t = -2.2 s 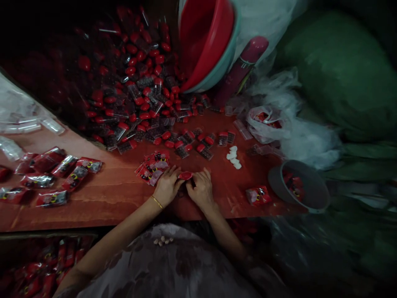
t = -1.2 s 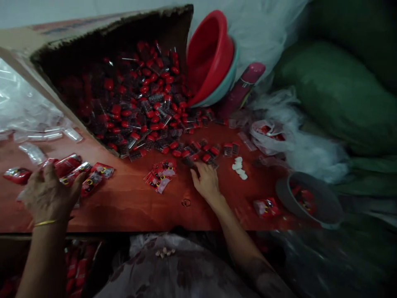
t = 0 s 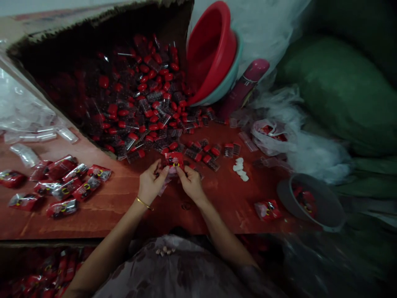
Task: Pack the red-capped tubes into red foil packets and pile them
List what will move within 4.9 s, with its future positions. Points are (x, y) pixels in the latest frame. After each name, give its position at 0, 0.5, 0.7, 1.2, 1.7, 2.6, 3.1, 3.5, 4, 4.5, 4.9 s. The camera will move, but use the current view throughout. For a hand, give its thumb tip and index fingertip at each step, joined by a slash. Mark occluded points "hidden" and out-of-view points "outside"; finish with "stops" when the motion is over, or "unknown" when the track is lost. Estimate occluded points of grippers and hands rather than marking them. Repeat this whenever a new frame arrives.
red foil packet: hidden hidden hidden (172, 174) (174, 172) (177, 174) (179, 175) (177, 172) (173, 171) (169, 169) (140, 171)
red-capped clear tube: hidden hidden hidden (196, 172) (195, 171) (196, 171) (196, 190) (190, 187) (190, 180) (182, 179) hidden
left hand: (168, 168)/(165, 160) (170, 168)/(165, 173) (166, 164)/(160, 153) (177, 173)/(173, 180) (176, 168)/(171, 176) (174, 171)/(169, 175) (177, 171)/(173, 176) (181, 177)/(179, 174) (184, 178)/(181, 177) (180, 175)/(181, 175) (147, 171)/(150, 175)
right hand: (177, 167)/(178, 177) (182, 165)/(180, 173) (185, 167)/(186, 179) (177, 177)/(175, 185) (191, 175)/(200, 166) (196, 173)/(200, 169) (200, 189)/(200, 190) (193, 186)/(193, 186) (189, 183)/(190, 183) (183, 187)/(182, 184) (187, 170)/(189, 168)

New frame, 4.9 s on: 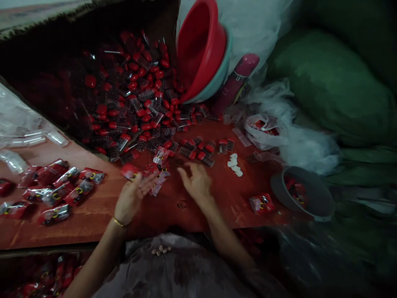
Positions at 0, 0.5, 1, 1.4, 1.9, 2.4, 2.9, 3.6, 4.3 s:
red foil packet: (131, 173) (51, 202) stops
red foil packet: (163, 155) (160, 157) (167, 154) (174, 174) (164, 172) (164, 173) (168, 177) (159, 175) (161, 177)
red-capped clear tube: hidden (190, 171) (195, 172) (195, 172) (192, 169) (188, 192) (183, 188) (178, 183) hidden
left hand: (139, 172)/(143, 176) (158, 162)/(151, 156) (166, 158)/(165, 164) (177, 178)/(176, 179) (167, 173)/(164, 173) (166, 173)/(163, 177) (170, 177)/(169, 176) (174, 178)/(177, 180) (174, 183)/(177, 183)
right hand: (181, 169)/(183, 166) (190, 177)/(191, 168) (177, 173)/(176, 165) (180, 178)/(182, 190) (191, 173)/(194, 166) (193, 189)/(193, 189) (188, 185)/(188, 186) (178, 186)/(177, 187) (170, 191)/(173, 192)

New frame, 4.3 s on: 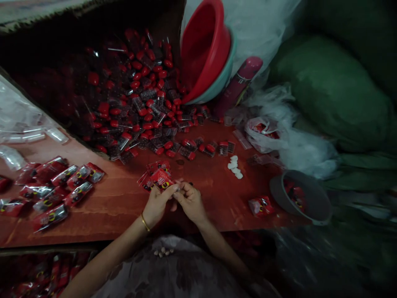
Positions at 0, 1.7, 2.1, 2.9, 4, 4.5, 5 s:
red foil packet: hidden (170, 165) (167, 177) (167, 175) (170, 178) (167, 176) (165, 173)
red-capped clear tube: hidden (199, 178) (199, 178) (196, 183) (184, 190) (184, 185) (183, 186)
left hand: (176, 183)/(179, 184) (170, 175)/(169, 167) (171, 179)/(166, 179) (166, 173)/(161, 177) (173, 181)/(172, 177) (181, 188)/(178, 186) (179, 183)/(179, 188)
right hand: (172, 192)/(174, 193) (176, 171)/(172, 175) (176, 175)/(172, 179) (191, 187)/(200, 184) (189, 194)/(186, 194) (186, 189)/(183, 188) (181, 190)/(177, 188)

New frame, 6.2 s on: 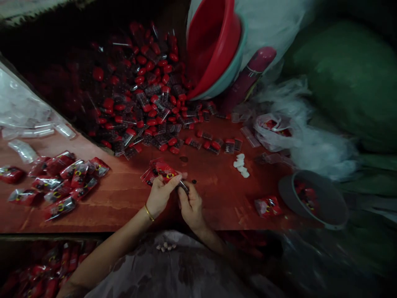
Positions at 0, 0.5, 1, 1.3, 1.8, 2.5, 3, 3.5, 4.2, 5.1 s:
red foil packet: (166, 172) (170, 167) (175, 165) (176, 166) (194, 183) (192, 186) (162, 185) hidden hidden hidden
left hand: (180, 173)/(181, 174) (174, 172)/(179, 176) (178, 174)/(183, 178) (183, 177)/(183, 180) (194, 188)/(196, 181) (189, 189)/(190, 183) (165, 195)/(165, 190) (104, 170)/(95, 158) (162, 173)/(163, 166) (163, 168)/(164, 162)
right hand: (180, 188)/(176, 184) (181, 186)/(176, 186) (183, 185)/(179, 185) (185, 184)/(182, 181) (200, 185)/(195, 184) (196, 187)/(192, 186) (227, 137)/(234, 133) (202, 145)/(208, 140) (179, 177)/(178, 170) (178, 179)/(173, 177)

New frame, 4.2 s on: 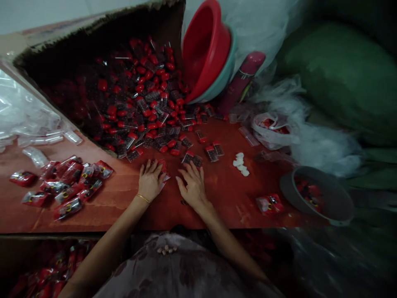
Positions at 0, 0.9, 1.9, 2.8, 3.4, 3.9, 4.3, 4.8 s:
red foil packet: hidden (164, 170) (172, 167) (169, 170) (174, 171) stops
red-capped clear tube: (187, 160) (187, 160) (187, 160) (187, 160) (194, 175) (197, 180) (192, 189) (189, 186)
left hand: (164, 174)/(164, 167) (164, 169)/(165, 164) (169, 163)/(170, 157) (171, 166)/(168, 167) (173, 163)/(172, 167) (173, 165)/(171, 171) (174, 169)/(174, 172) (183, 178)/(180, 177)
right hand: (179, 177)/(179, 171) (178, 179)/(174, 177) (174, 164)/(171, 167) (182, 169)/(176, 171) (193, 174)/(197, 169) (195, 183)/(199, 182) (194, 189)/(193, 189) (192, 185)/(191, 185)

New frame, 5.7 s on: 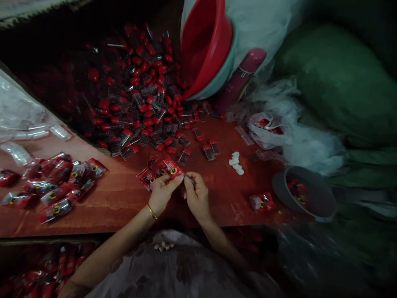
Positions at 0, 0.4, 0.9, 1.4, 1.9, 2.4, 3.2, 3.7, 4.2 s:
red foil packet: (171, 168) (172, 171) (137, 169) (102, 166) stops
red foil packet: hidden hidden hidden (159, 171) (168, 170) (168, 175) (164, 170) (168, 173) (169, 171)
red-capped clear tube: (184, 157) (184, 157) (184, 157) (187, 169) (180, 170) (180, 170) (192, 172) (190, 185) (185, 184)
left hand: (184, 178)/(183, 180) (182, 179)/(182, 182) (141, 169)/(146, 171) (154, 170)/(152, 161) (164, 173)/(168, 166) (170, 176)/(169, 174) (162, 164)/(162, 170) (167, 168)/(166, 175) (177, 176)/(174, 177)
right hand: (185, 178)/(184, 179) (183, 181)/(182, 180) (171, 169)/(172, 168) (183, 177)/(184, 165) (173, 171)/(173, 165) (176, 171)/(172, 180) (187, 171)/(197, 170) (191, 188)/(190, 184) (183, 185)/(183, 182)

